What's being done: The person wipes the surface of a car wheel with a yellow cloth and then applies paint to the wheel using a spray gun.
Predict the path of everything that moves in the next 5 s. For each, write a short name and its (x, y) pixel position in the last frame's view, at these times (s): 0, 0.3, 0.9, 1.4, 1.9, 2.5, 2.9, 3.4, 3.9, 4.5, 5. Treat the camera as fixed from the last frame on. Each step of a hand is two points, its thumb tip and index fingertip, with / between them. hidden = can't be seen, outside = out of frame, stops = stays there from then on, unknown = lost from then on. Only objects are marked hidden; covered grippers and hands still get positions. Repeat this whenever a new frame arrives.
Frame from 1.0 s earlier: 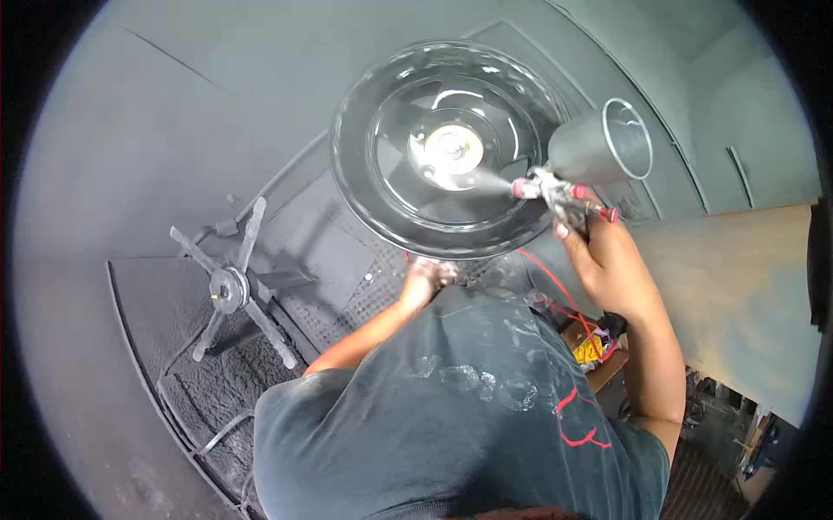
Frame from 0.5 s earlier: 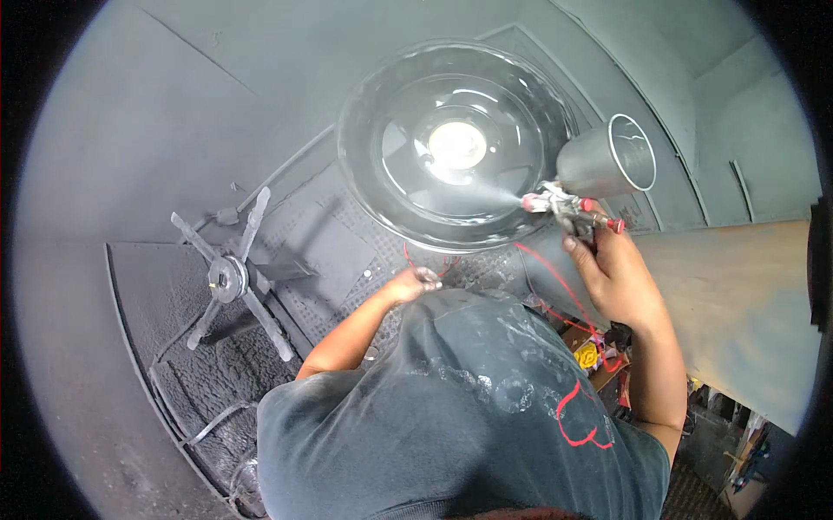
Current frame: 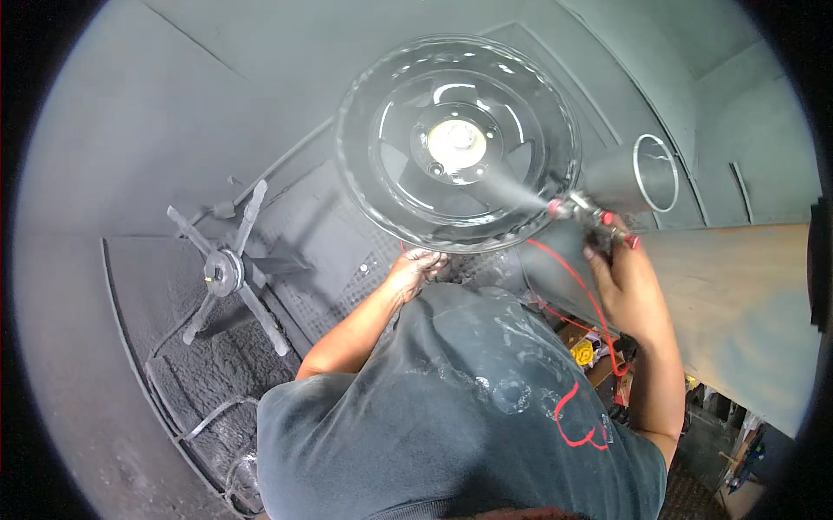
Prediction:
spray gun with metal cup: (592, 213) (585, 190) (544, 194) (527, 205) (611, 195) (533, 204) (540, 184) (627, 199) (646, 217) (648, 210) (644, 199)
left hand: (437, 253)/(442, 254) (444, 254)/(449, 254) (422, 253)/(422, 242) (366, 195)/(375, 193) (371, 194)/(375, 188) (459, 249)/(466, 252) (459, 252)/(469, 256) (468, 252)/(478, 254) (458, 254)/(466, 258) (353, 190)/(361, 187) (373, 215)/(383, 217)
right hand: (601, 247)/(600, 215) (584, 236)/(579, 208) (549, 238)/(545, 209) (532, 245)/(518, 215) (608, 231)/(611, 197) (534, 240)/(525, 224) (538, 217)/(533, 188) (617, 231)/(617, 204) (633, 253)/(632, 236) (640, 249)/(642, 226) (633, 245)/(636, 214)

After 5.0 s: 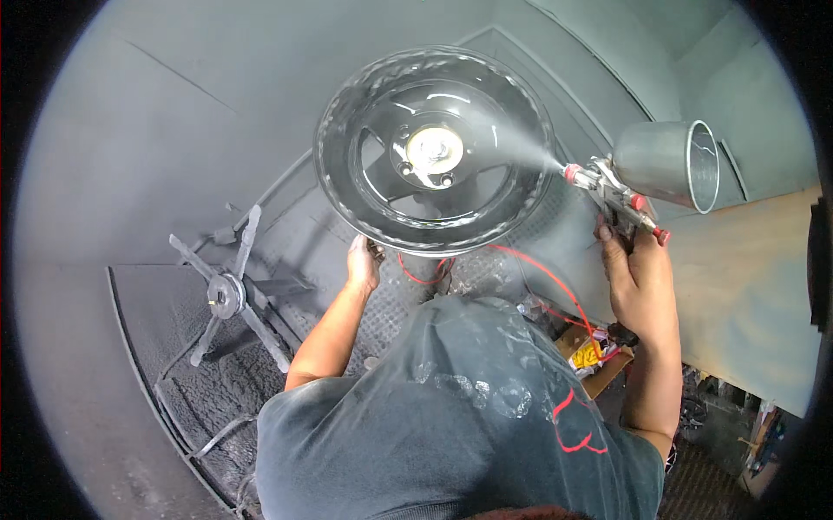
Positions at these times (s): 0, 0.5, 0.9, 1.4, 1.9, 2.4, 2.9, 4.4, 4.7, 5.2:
spray gun with metal cup: (614, 187) (617, 206) (542, 163) (550, 117) (548, 226) (605, 127) (512, 233) (465, 362) (403, 435) (313, 498)
left hand: (363, 231)/(372, 232) (391, 250)/(396, 248) (366, 224)/(376, 221) (361, 227)/(374, 221) (405, 283)/(411, 282) (377, 295)/(381, 294) (396, 293)/(396, 291) (421, 489)/(418, 486) outside/(473, 518) (508, 478)/(509, 475)
right hand: (607, 237)/(607, 204) (615, 252)/(615, 221) (552, 204)/(552, 181) (551, 154)/(551, 126) (558, 266)/(565, 253) (595, 164)/(596, 147) (517, 273)/(518, 245) (467, 384)/(470, 368) (420, 446)/(413, 437) (334, 506)/(314, 496)

